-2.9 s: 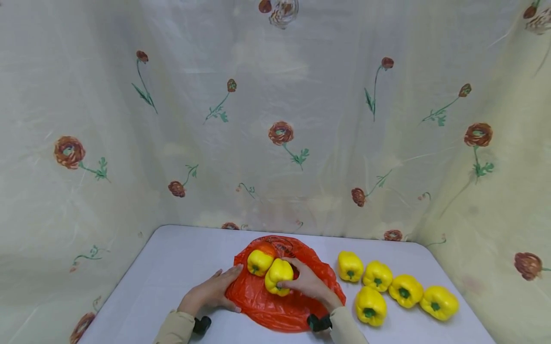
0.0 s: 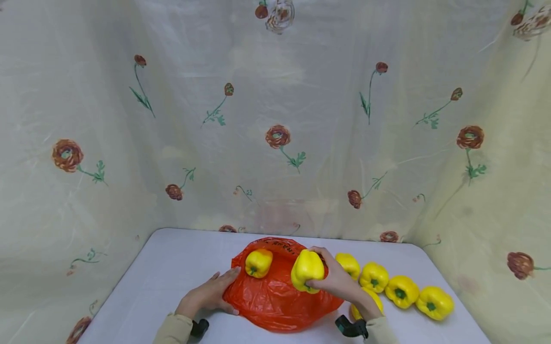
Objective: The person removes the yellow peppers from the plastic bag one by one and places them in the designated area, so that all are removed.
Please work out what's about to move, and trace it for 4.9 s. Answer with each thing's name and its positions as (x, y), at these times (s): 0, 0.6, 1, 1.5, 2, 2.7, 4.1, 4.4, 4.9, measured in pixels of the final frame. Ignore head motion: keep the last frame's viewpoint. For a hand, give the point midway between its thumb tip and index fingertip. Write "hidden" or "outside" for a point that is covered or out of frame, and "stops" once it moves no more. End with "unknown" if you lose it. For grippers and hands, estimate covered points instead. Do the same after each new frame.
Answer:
yellow bell pepper: (307, 271) (335, 283) (359, 289) (387, 297) (401, 308) (400, 322) stops
right hand: (310, 261) (334, 270) (357, 275) (383, 281) (398, 291) (395, 304) (396, 277) (385, 268) (353, 252)

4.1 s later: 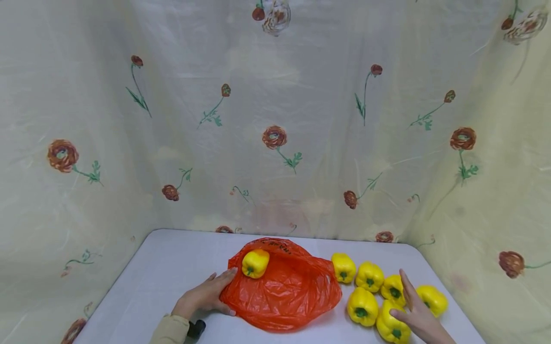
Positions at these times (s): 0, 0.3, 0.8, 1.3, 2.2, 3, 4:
right hand: (391, 277) (380, 267) (348, 252) (315, 245) (278, 246) (265, 252) (262, 259)

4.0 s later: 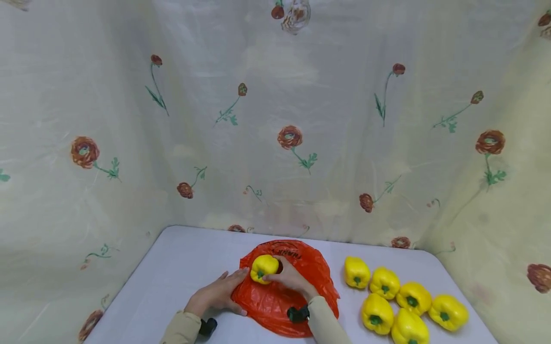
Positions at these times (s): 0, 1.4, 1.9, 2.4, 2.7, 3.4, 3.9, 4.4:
yellow bell pepper: (264, 269) (268, 278) (270, 275) (270, 270) (272, 268) (291, 276) (314, 290) hidden
right hand: (274, 260) (278, 269) (279, 265) (280, 259) (282, 257) (299, 265) (318, 278) unknown

